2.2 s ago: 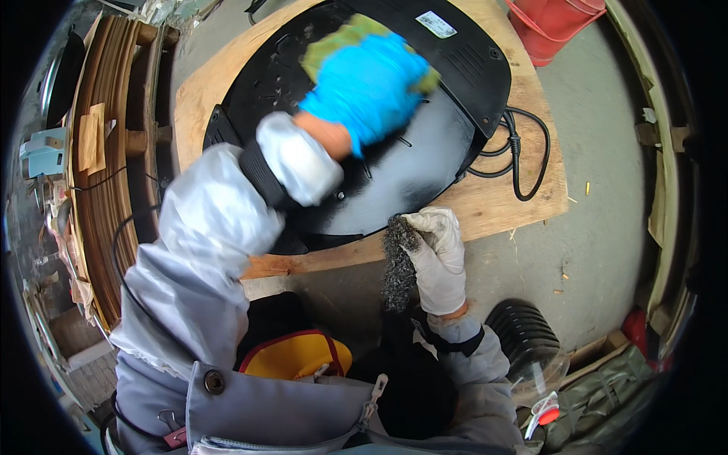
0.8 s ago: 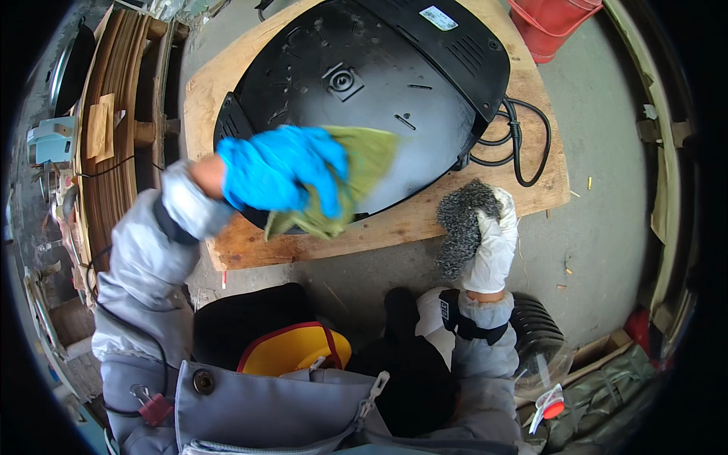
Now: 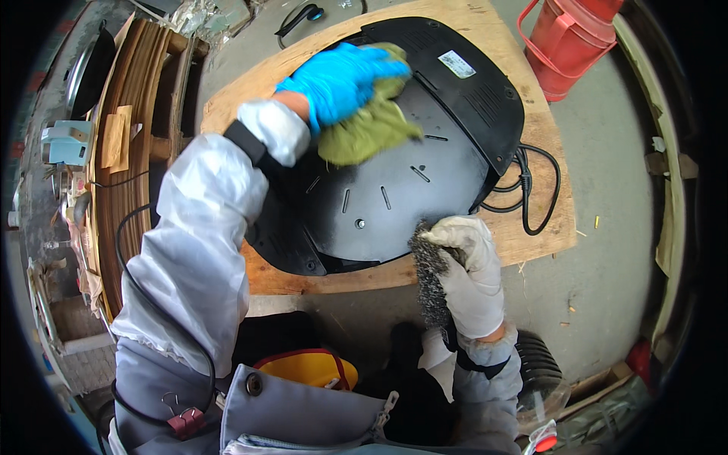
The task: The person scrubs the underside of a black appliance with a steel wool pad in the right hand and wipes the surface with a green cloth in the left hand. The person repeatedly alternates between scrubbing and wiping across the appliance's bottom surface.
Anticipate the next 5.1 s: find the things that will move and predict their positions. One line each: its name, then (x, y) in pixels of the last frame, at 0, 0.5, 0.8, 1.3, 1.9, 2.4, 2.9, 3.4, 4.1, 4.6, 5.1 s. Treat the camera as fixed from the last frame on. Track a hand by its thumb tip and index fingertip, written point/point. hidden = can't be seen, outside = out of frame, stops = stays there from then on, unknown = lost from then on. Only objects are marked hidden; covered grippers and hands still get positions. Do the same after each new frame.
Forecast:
green cloth: (366, 114) (391, 115) (352, 89) (288, 178) (289, 174) (287, 173) (298, 173) stops
steel wool pad: (429, 271) (427, 268) (418, 267) (374, 109) (370, 71) (367, 40) (391, 51) (418, 94) (428, 91) (416, 106) (425, 117)
left hand: (365, 86)/(404, 69) (376, 134)/(417, 113) (343, 55)/(365, 39) (276, 182)/(290, 148) (285, 187)/(294, 153) (285, 188)/(298, 158) (294, 199)/(309, 168) (294, 205)/(307, 171) (295, 202)/(307, 173) (294, 205)/(309, 175) (293, 203)/(305, 170)
right hand: (435, 254)/(427, 239) (426, 254)/(431, 231) (413, 245)/(415, 228) (390, 117)/(386, 92) (376, 70)/(369, 65) (367, 37)/(370, 32) (376, 26)/(381, 26) (403, 61)/(402, 57) (406, 53)/(406, 52) (399, 70)/(399, 65) (414, 91)/(410, 88)

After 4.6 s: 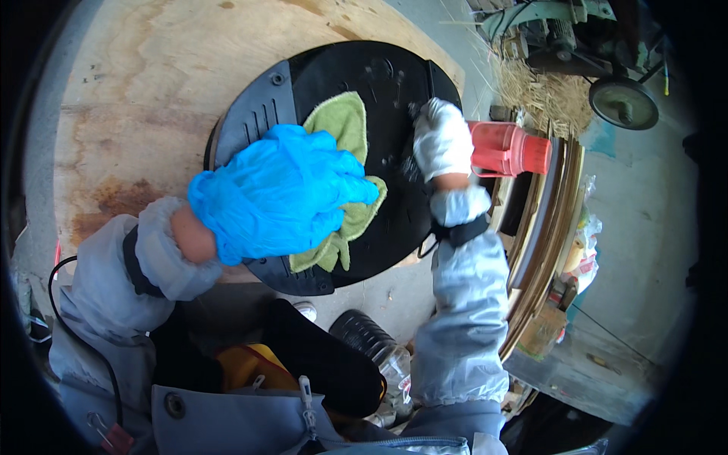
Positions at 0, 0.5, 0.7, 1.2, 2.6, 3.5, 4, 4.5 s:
green cloth: (340, 184) (338, 184) (339, 183) (339, 186) (331, 231) (332, 236) (335, 203) (156, 90)
steel wool pad: (411, 150) (414, 165) (413, 132) (417, 168) (297, 78) (305, 82) (378, 129) (373, 257)
left hand: (323, 215)/(368, 197) (324, 213)/(369, 191) (324, 217)/(369, 195) (325, 215)/(368, 196) (331, 220)/(361, 197) (336, 222)/(360, 200) (336, 222)/(363, 203) (130, 45)/(150, 14)
right hand: (422, 116)/(423, 112) (418, 140)/(420, 138) (423, 91)/(424, 92) (426, 136)/(430, 138) (320, 81)/(323, 74) (303, 69)/(305, 64) (374, 93)/(376, 88) (364, 228)/(366, 222)

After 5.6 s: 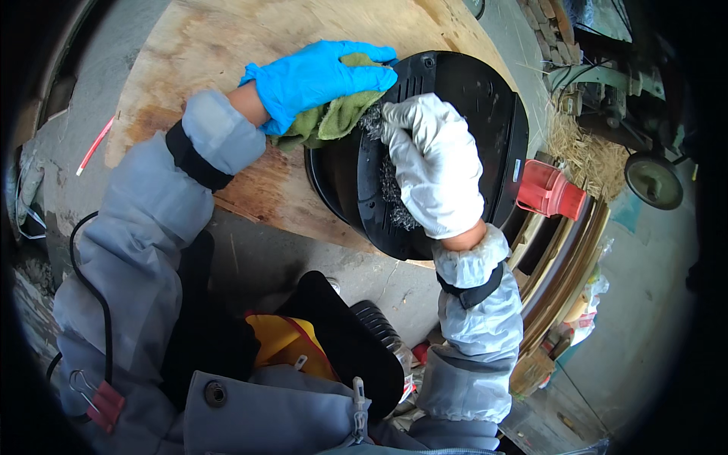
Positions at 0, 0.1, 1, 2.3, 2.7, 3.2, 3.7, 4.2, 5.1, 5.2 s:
green cloth: (334, 111) (336, 112) (336, 112) (339, 114) (339, 108) (417, 117) (375, 150) (407, 113) (398, 115) (399, 113)
steel wool pad: (384, 165) (370, 190) (370, 216) (417, 113) (408, 213) (448, 260) (445, 260) (385, 228) (355, 234) (365, 234)
left hand: (383, 80)/(391, 59) (386, 80)/(394, 59) (383, 77)/(391, 62) (373, 72)/(385, 68) (372, 66)/(364, 60) (415, 126)/(430, 101) (362, 179)/(373, 168) (429, 108)/(424, 91) (419, 107)/(437, 78) (416, 106)/(432, 76)
right hand: (383, 131)/(386, 133) (384, 167)/(384, 162) (382, 197)/(376, 186) (412, 66)/(420, 63) (407, 194)/(411, 187) (466, 240)/(469, 236) (464, 240)/(468, 237) (406, 240)/(405, 224) (384, 228)/(374, 224) (389, 220)/(381, 217)

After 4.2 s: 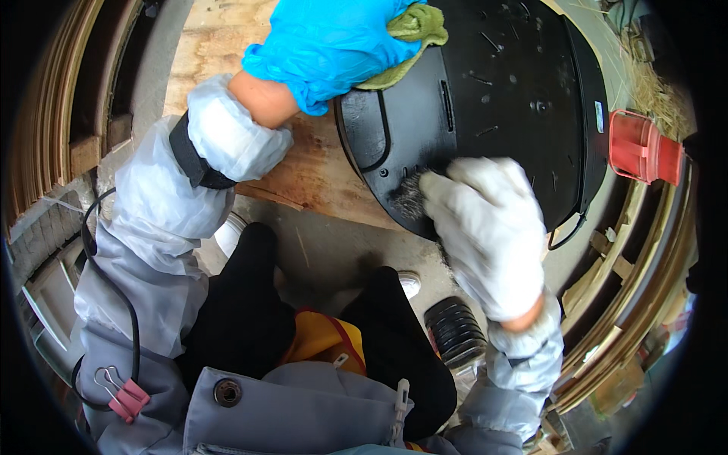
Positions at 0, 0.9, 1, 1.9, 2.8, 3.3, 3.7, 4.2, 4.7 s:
green cloth: (398, 48) (392, 54) (395, 53) (390, 23) (363, 40) (406, 67) (372, 147) (362, 105) (358, 38)
steel wool pad: (413, 199) (368, 207) (378, 206) (373, 134) (365, 181) (514, 238) (507, 237) (508, 242) (497, 250)
left hand: (424, 34)/(406, 15) (413, 37)/outside (412, 39)/outside outside outside (395, 79)/(409, 40) (447, 234)/(464, 219) (393, 185)/(416, 160) (380, 52)/(384, 27)
right hand: (447, 214)/(435, 190) (408, 197)/(387, 192) (410, 186)/(391, 181) (397, 138)/(376, 121) (376, 164)/(358, 151) (529, 190)/(534, 185) (539, 209)/(543, 208) (542, 213)/(543, 208) (505, 230)/(511, 224)

